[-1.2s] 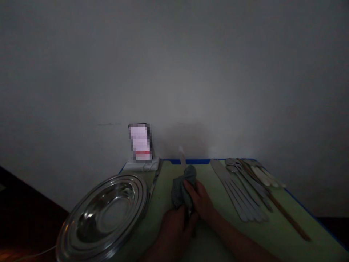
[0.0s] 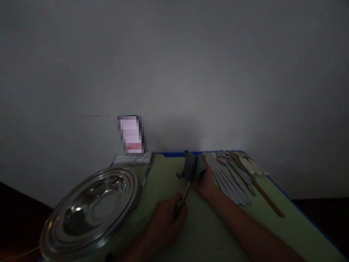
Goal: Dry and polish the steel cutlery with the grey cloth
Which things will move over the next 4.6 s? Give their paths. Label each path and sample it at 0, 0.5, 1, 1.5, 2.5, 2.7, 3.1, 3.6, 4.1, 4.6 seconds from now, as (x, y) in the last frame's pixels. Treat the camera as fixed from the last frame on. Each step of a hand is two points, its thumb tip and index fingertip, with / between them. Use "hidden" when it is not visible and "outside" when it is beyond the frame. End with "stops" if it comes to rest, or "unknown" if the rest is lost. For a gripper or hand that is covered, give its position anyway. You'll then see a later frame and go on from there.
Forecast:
steel table knife: (189, 186) (180, 183) (188, 184) (186, 185) (184, 188) (185, 188) (189, 189) (180, 178) (192, 183) (206, 173)
grey cloth: (193, 167) (182, 170) (187, 171) (185, 172) (181, 173) (184, 173) (185, 172) (175, 177) (190, 164) (222, 136)
left hand: (185, 207)/(185, 212) (175, 184)/(183, 196) (189, 196)/(189, 201) (191, 212)/(190, 205) (187, 200)/(193, 211) (189, 197)/(194, 204) (194, 219)/(199, 210) (188, 194)/(187, 206) (195, 213)/(191, 226) (193, 208)/(194, 215)
right hand: (198, 156)/(186, 158) (187, 160)/(181, 164) (193, 158)/(183, 167) (190, 156)/(177, 166) (184, 163)/(181, 162) (186, 160)/(181, 162) (193, 157)/(181, 161) (177, 169)/(174, 174) (196, 150)/(190, 156) (228, 123)/(220, 140)

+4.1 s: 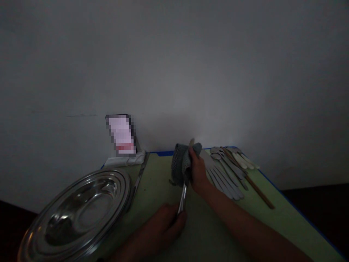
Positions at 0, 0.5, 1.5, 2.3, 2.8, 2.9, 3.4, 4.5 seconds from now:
steel table knife: (186, 182) (199, 172) (188, 179) (173, 163) (190, 175) (183, 180) (189, 176) (183, 179)
grey cloth: (183, 163) (214, 134) (194, 147) (170, 170) (197, 145) (189, 151) (198, 146) (181, 168)
left hand: (189, 213)/(185, 226) (186, 208)/(188, 215) (183, 205)/(182, 222) (178, 199)/(178, 214) (181, 202)/(185, 210) (180, 199)/(183, 209) (181, 199)/(183, 211) (183, 209)/(187, 212)
right hand: (190, 148)/(183, 155) (219, 120)/(212, 138) (200, 131)/(194, 146) (170, 156)/(169, 162) (205, 131)/(195, 147) (197, 138)/(189, 155) (207, 133)/(196, 148) (187, 150)/(181, 164)

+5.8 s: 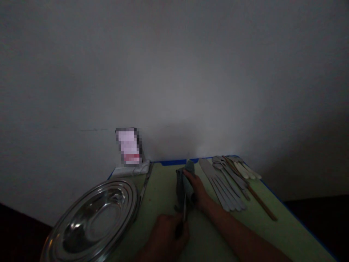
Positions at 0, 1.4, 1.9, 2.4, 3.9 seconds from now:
steel table knife: (185, 200) (181, 208) (180, 206) (186, 197) (174, 176)
grey cloth: (185, 185) (181, 182) (178, 185) (186, 181) (176, 194)
left hand: (185, 225)/(185, 234) (185, 213)/(187, 217) (184, 209)/(186, 213) (193, 231)/(194, 208) (187, 208)/(190, 222)
right hand: (183, 171)/(178, 176) (183, 171)/(179, 178) (178, 174)/(177, 183) (189, 167)/(182, 173) (169, 200)/(168, 189)

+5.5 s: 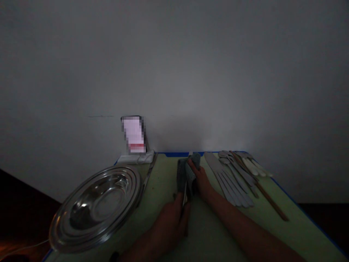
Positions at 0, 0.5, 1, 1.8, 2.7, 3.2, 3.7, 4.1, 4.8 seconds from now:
steel table knife: (185, 189) (190, 190) (191, 190) (183, 188) (186, 190) (186, 191) (186, 190) (186, 191) (192, 192)
grey cloth: (187, 174) (193, 169) (193, 170) (186, 174) (188, 174) (188, 175) (188, 175) (188, 175) (196, 172)
left hand: (190, 203)/(191, 205) (192, 207)/(192, 212) (192, 209)/(192, 213) (188, 198)/(189, 199) (190, 202)/(189, 207) (190, 202)/(188, 209) (190, 202)/(188, 208) (191, 203)/(189, 208) (193, 214)/(194, 215)
right hand: (189, 161)/(183, 166) (198, 156)/(187, 162) (200, 156)/(192, 162) (188, 162)/(186, 173) (190, 161)/(188, 169) (189, 162)/(186, 170) (188, 162)/(187, 171) (188, 162)/(187, 170) (204, 155)/(191, 161)

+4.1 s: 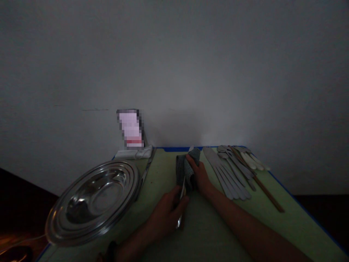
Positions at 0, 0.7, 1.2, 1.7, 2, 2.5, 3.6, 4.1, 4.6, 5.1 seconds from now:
steel table knife: (184, 185) (191, 186) (189, 186) (186, 183) (189, 181) (184, 174) (182, 176) (191, 189) (191, 183) (187, 182)
grey cloth: (187, 170) (194, 166) (194, 165) (189, 167) (191, 165) (181, 166) (181, 169) (195, 160) (193, 161) (190, 162)
left hand: (189, 197)/(187, 202) (191, 208)/(192, 209) (190, 206)/(190, 208) (189, 201)/(193, 195) (189, 198)/(194, 202) (184, 190)/(184, 202) (187, 191)/(182, 206) (188, 223)/(179, 237) (190, 208)/(180, 226) (192, 210)/(181, 224)
right hand: (187, 156)/(185, 165) (202, 150)/(189, 156) (202, 150)/(189, 155) (195, 153)/(188, 159) (197, 152)/(190, 159) (176, 178)/(180, 157) (179, 163)/(183, 173) (199, 150)/(194, 156) unknown

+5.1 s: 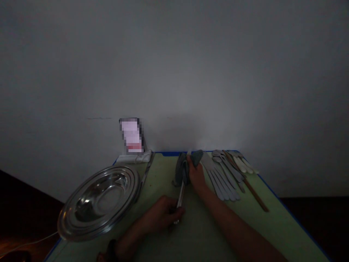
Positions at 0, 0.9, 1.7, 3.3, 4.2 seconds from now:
steel table knife: (183, 185) (198, 149) (188, 162) (171, 150) (153, 150)
grey cloth: (185, 167) (218, 127) (202, 135) (176, 157) hidden
left hand: (186, 210)/(176, 222) (185, 171)/(185, 182) (181, 180)/(183, 181) (165, 145)/(165, 140) (136, 128)/(135, 131)
right hand: (187, 157)/(184, 165) (215, 122)/(211, 127) (195, 134)/(190, 131) (171, 158)/(166, 156) unknown

